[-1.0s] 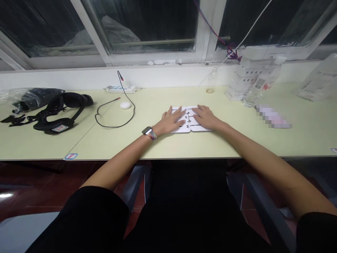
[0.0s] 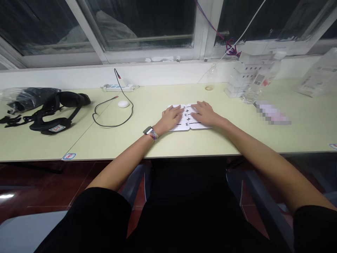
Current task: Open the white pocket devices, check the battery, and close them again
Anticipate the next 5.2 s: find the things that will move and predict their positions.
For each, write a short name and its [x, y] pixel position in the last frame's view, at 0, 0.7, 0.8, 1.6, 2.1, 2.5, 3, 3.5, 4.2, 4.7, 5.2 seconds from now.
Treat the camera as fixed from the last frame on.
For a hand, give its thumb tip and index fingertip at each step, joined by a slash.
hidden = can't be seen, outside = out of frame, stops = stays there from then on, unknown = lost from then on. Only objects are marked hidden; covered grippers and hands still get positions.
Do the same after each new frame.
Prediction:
white pocket device: [180, 126] [177, 135] [176, 137] [176, 137] [176, 137] [176, 137] [174, 137] [174, 137] [176, 137] [177, 137] [176, 140]
white back cover with blue sticker: hidden hidden hidden [176, 136] [175, 137] [175, 137] [173, 137] [173, 137] [193, 110] stops
left hand: [181, 114]/[185, 109] [177, 139]/[182, 130] [177, 137]/[181, 131] [176, 138]/[176, 129] [173, 145]/[178, 128] [173, 144]/[177, 125] [174, 144]/[178, 123] [173, 144]/[178, 122] [174, 144]/[168, 112] [166, 145]/[165, 117] [168, 145]/[160, 113]
right hand: [191, 111]/[191, 106] [185, 136]/[180, 134] [185, 137]/[178, 135] [185, 143]/[176, 136] [189, 141]/[182, 140] [190, 140]/[182, 139] [189, 136]/[185, 141] [187, 141]/[178, 138] [201, 109]/[199, 111] [198, 117]/[197, 115] [170, 137]/[171, 137]

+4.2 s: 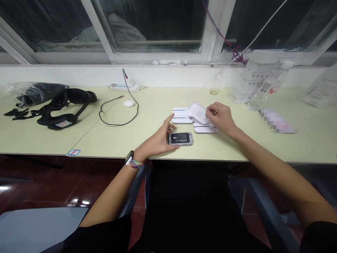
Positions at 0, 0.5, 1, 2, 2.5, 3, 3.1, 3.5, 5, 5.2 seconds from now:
black battery: [180, 138] [180, 138] [176, 138] [179, 138] [180, 134] [195, 134] stops
left hand: [178, 146]/[174, 114] [170, 146]/[170, 119] [171, 146]/[165, 114] [171, 145]/[167, 118] stops
right hand: [207, 113]/[204, 115] [203, 120]/[202, 119] [174, 139]/[176, 139] [173, 136]/[171, 137] [175, 138]/[175, 136] [206, 135]/[204, 130] [209, 137]/[205, 131] [210, 137]/[204, 129] stops

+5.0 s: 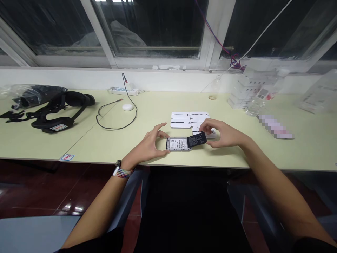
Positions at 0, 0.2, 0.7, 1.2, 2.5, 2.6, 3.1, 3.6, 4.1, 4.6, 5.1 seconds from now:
white back cover with blue sticker: [199, 119] [199, 119] [199, 119] [199, 119] [199, 119] [199, 119] [200, 122] [186, 127] [178, 143] [178, 143] [179, 140]
black battery: [197, 140] [197, 139] [185, 137] [177, 141] [177, 143] [177, 143] [179, 143] [179, 143] hidden hidden hidden
left hand: [167, 151]/[167, 124] [167, 151]/[167, 124] [168, 151]/[168, 125] [168, 151]/[167, 124] [168, 152]/[168, 129] [168, 152]/[168, 128] [169, 151]/[173, 135] [168, 151]/[169, 126] [169, 151]/[172, 131] [169, 149]/[173, 141] [170, 144]/[178, 136]
right hand: [210, 143]/[202, 135] [209, 142]/[202, 134] [188, 139]/[183, 131] [172, 148]/[166, 141] unknown

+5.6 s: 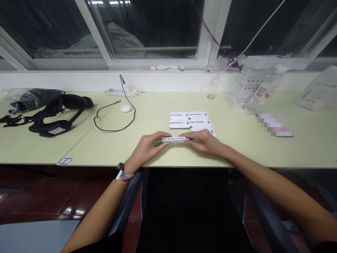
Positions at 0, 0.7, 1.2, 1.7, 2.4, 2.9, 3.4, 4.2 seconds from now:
white pocket device: [175, 140] [186, 128] [181, 108] [182, 110] [181, 116] stops
white pocket device: [180, 124] [180, 124] [180, 124] [180, 124] [184, 133] [184, 133] [184, 133] [180, 138]
white pocket device: [179, 115] [179, 115] [179, 115] [182, 116] [183, 125] stops
left hand: [169, 142]/[172, 138] [182, 136]/[186, 120] [183, 112]/[183, 107] [181, 109]/[184, 105] [183, 119]/[186, 115] [183, 123]/[187, 119] [183, 124]/[187, 120] [176, 124]/[181, 119]
right hand: [186, 141]/[176, 139] [189, 127]/[186, 121] [193, 129]/[190, 119] [194, 125]/[191, 117] [193, 120]/[190, 116] [193, 121]/[191, 117] [194, 122]/[191, 118] [187, 145]/[182, 143]

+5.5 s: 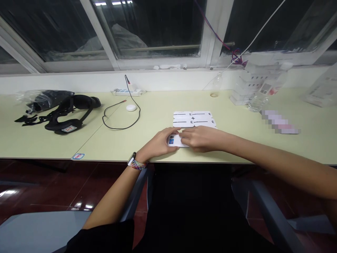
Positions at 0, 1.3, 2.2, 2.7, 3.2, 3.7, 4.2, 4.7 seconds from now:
white back cover with blue sticker: [178, 140] [183, 130] [203, 119] stops
black battery: hidden [179, 140] [179, 140] [181, 142] [182, 142] [176, 138] [189, 135] [199, 138]
left hand: [177, 147]/[183, 130] [179, 147]/[174, 115] [170, 147]/[170, 121] [171, 147]/[167, 120] [170, 147]/[167, 120] [171, 146]/[169, 122] [170, 147]/[170, 122] [170, 147]/[171, 125]
right hand: [189, 142]/[187, 146] [191, 130]/[190, 130] [187, 136]/[187, 136] [174, 141]/[174, 139] [173, 141]/[174, 138] [171, 142]/[171, 139] [191, 137]/[191, 131] [207, 143]/[203, 133]

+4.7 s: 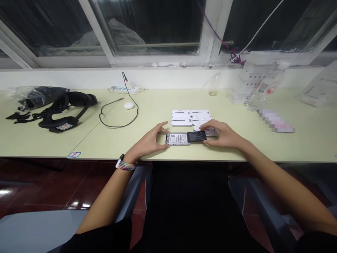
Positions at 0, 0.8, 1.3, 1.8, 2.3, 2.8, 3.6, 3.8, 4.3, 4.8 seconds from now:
white back cover with blue sticker: [201, 117] [201, 117] [201, 117] [201, 117] [201, 117] [201, 117] [199, 118] [203, 119] [191, 118] [176, 139]
black battery: [197, 136] [197, 136] [197, 136] [192, 132] [182, 133] [176, 136] [178, 138] [178, 138] [178, 138] hidden
right hand: [205, 141]/[201, 131] [205, 140]/[200, 131] [205, 141]/[199, 131] [194, 134]/[191, 122] [179, 136]/[175, 127] [174, 140]/[172, 140] [192, 118]/[194, 118] [198, 116]/[205, 111] [192, 120]/[189, 118] [174, 146]/[173, 138]

